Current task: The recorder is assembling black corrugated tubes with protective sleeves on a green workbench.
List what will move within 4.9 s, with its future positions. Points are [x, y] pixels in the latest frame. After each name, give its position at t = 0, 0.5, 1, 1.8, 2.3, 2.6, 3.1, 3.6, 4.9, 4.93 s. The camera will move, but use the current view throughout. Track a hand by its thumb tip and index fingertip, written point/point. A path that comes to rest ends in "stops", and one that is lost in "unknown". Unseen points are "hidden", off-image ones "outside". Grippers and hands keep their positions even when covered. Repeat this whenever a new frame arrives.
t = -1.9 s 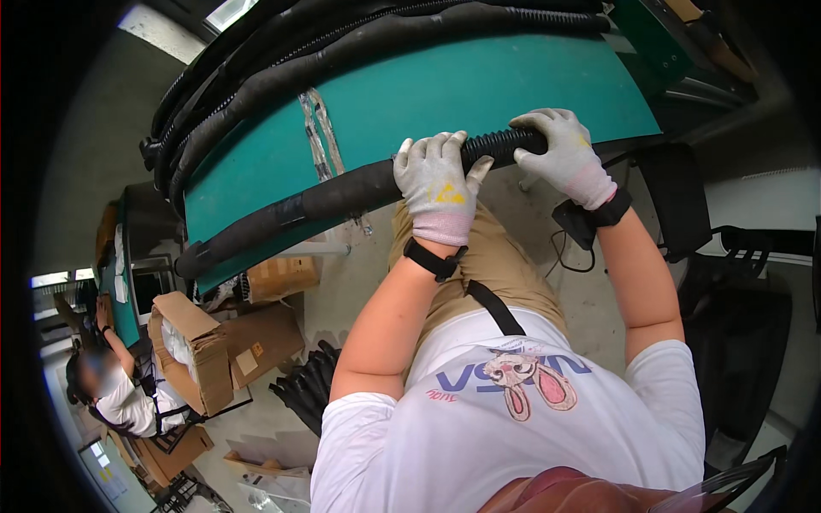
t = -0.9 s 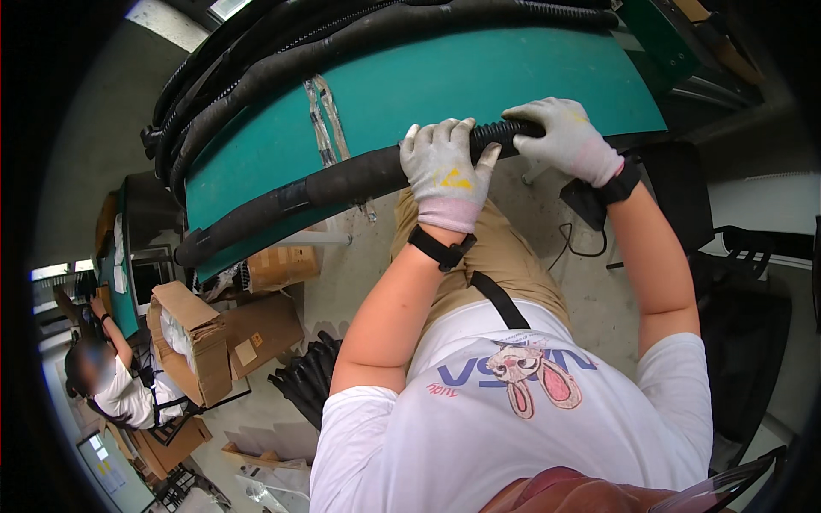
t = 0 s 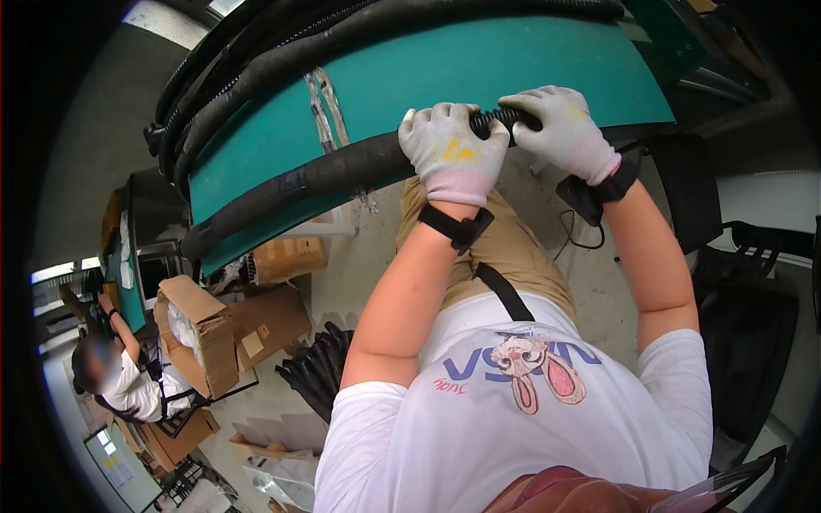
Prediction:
black corrugated tube with protective sleeve: [346, 167] [344, 159] [344, 163] [343, 158] [346, 147] [346, 147] [343, 147] [345, 144] stops
left hand: [494, 122]/[476, 112] [484, 104]/[463, 112] [493, 136]/[477, 113] [495, 117]/[471, 106] [482, 95]/[467, 100] [486, 133]/[475, 91] [473, 118]/[465, 93] [467, 87]/[450, 95] [461, 93]/[450, 93] [460, 91]/[449, 93]
right hand: [516, 123]/[508, 103] [511, 124]/[505, 99] [496, 101]/[501, 98] [509, 128]/[500, 103] [517, 114]/[507, 85] [502, 91]/[509, 92] [509, 114]/[503, 91] [504, 119]/[500, 88] [499, 121]/[489, 83] [504, 119]/[494, 80]

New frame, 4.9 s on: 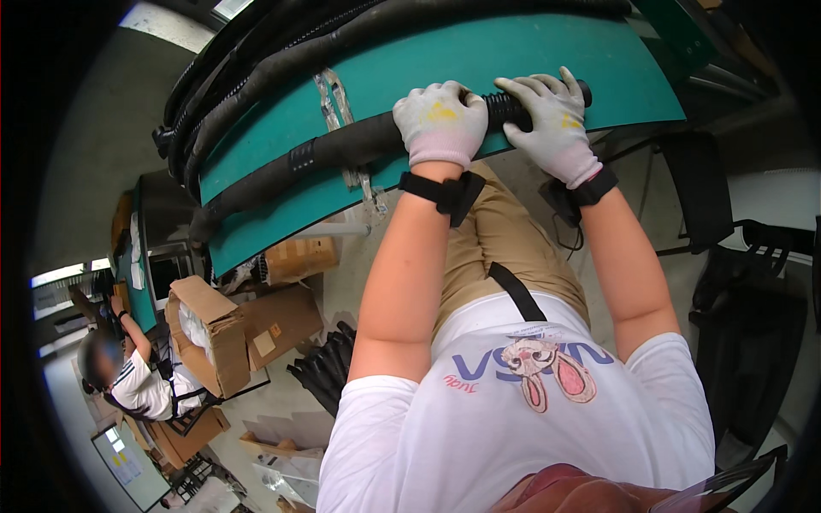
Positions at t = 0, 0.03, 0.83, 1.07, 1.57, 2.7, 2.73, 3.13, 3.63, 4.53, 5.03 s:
black corrugated tube with protective sleeve: [354, 142] [355, 142] [357, 139] [357, 141] [357, 139] [357, 137] [357, 136] [359, 136] [358, 144] [358, 163] [360, 164]
left hand: [471, 93]/[460, 93] [471, 91]/[459, 92] [497, 104]/[476, 89] [504, 109]/[475, 85] [506, 94]/[480, 89] [501, 99]/[489, 82] [500, 98]/[489, 82] [497, 85]/[478, 89] [492, 123]/[484, 81] [436, 144]/[417, 97] [477, 131]/[455, 94]
right hand: [511, 121]/[500, 82] [515, 119]/[505, 79] [534, 79]/[543, 75] [529, 78]/[539, 74] [528, 107]/[527, 79] [525, 96]/[532, 75] [529, 98]/[533, 73] [549, 99]/[544, 68] [553, 101]/[546, 74] [548, 114]/[542, 79] [547, 124]/[540, 88]

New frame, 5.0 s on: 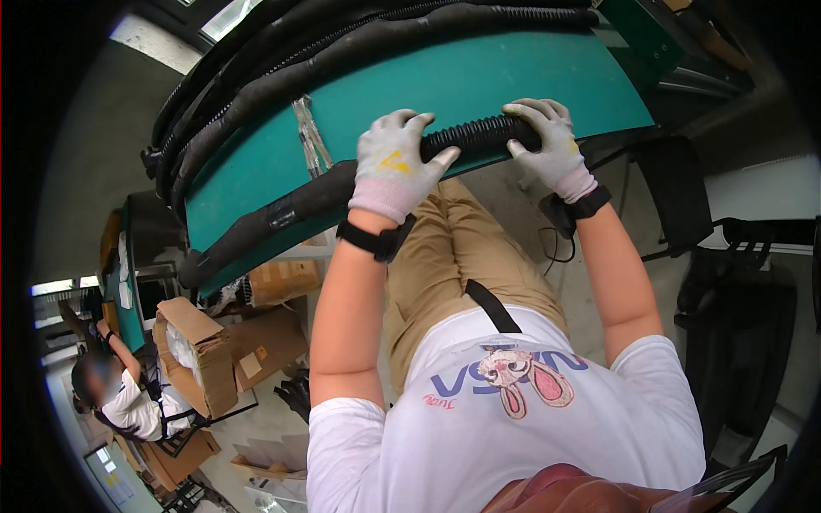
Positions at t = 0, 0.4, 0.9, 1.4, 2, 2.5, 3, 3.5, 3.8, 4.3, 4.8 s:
left hand: [445, 152]/[425, 117] [462, 162]/[443, 130] [440, 136]/[420, 111] [455, 170]/[436, 137] [468, 147]/[445, 118] [473, 143]/[453, 127] [468, 121]/[447, 132] [476, 143]/[457, 131] [475, 157]/[456, 131] stops
right hand: [515, 141]/[506, 107] [515, 140]/[510, 117] [510, 120]/[509, 111] [524, 143]/[508, 119] [509, 135]/[499, 112] [504, 122]/[500, 112] [505, 143]/[500, 116] [492, 122]/[502, 119] [498, 142]/[499, 121] [506, 146]/[495, 109] [497, 118]/[492, 113]

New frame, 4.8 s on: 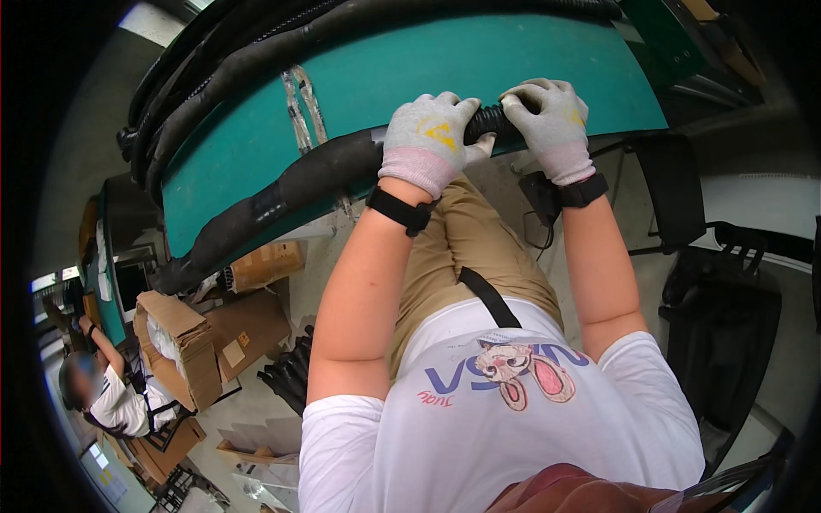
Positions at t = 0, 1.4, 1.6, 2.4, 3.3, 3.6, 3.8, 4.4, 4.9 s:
left hand: [487, 136]/[470, 110] [456, 140]/[444, 104] [455, 139]/[444, 104] [455, 131]/[445, 105] [439, 93]/[432, 90] [438, 121]/[438, 75] [445, 127]/[441, 91] [442, 109]/[438, 101] [432, 100]/[429, 88]
right hand: [511, 104]/[506, 97] [490, 123]/[481, 95] [493, 129]/[477, 92] [480, 126]/[479, 98] [474, 130]/[474, 94] [469, 122]/[473, 96] [463, 106]/[473, 96] [454, 118]/[465, 103] [457, 132]/[463, 98]

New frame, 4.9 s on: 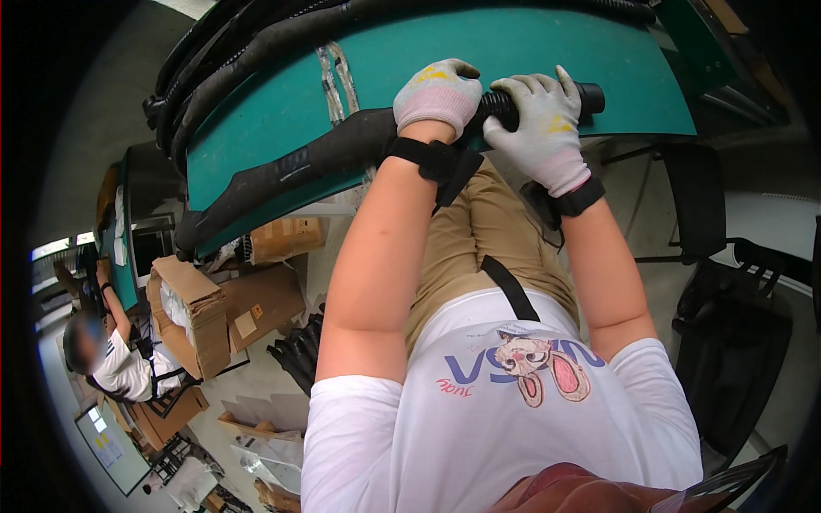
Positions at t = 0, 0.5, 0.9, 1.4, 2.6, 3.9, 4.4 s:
left hand: [467, 85]/[464, 74] [467, 109]/[478, 55] [449, 128]/[447, 80] [460, 118]/[451, 93] [449, 109]/[435, 77] [465, 134]/[456, 97] [465, 111]/[452, 99]
right hand: [490, 118]/[498, 86] [475, 91]/[495, 88] [466, 94]/[495, 89] [476, 122]/[481, 87] [466, 126]/[484, 87] [504, 128]/[490, 90] [502, 123]/[488, 89]

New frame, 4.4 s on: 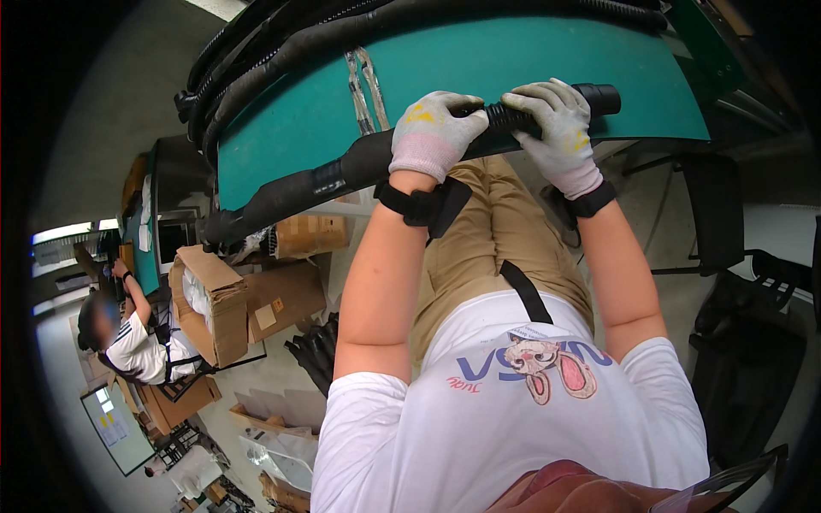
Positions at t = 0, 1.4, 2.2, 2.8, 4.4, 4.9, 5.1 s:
black corrugated tube with protective sleeve: [372, 155] [365, 153] [363, 161] [355, 165] stops
left hand: [484, 115]/[473, 104] [325, 192]/[296, 139] [508, 127]/[499, 97] [514, 95]/[499, 100] [533, 125]/[519, 95] [542, 109]/[515, 101] [540, 97]/[516, 98]
right hand: [520, 127]/[506, 94] [543, 123]/[534, 85] [539, 125]/[545, 84] [550, 108]/[543, 91] [555, 106]/[546, 89] [565, 113]/[560, 86] [569, 116]/[559, 84]

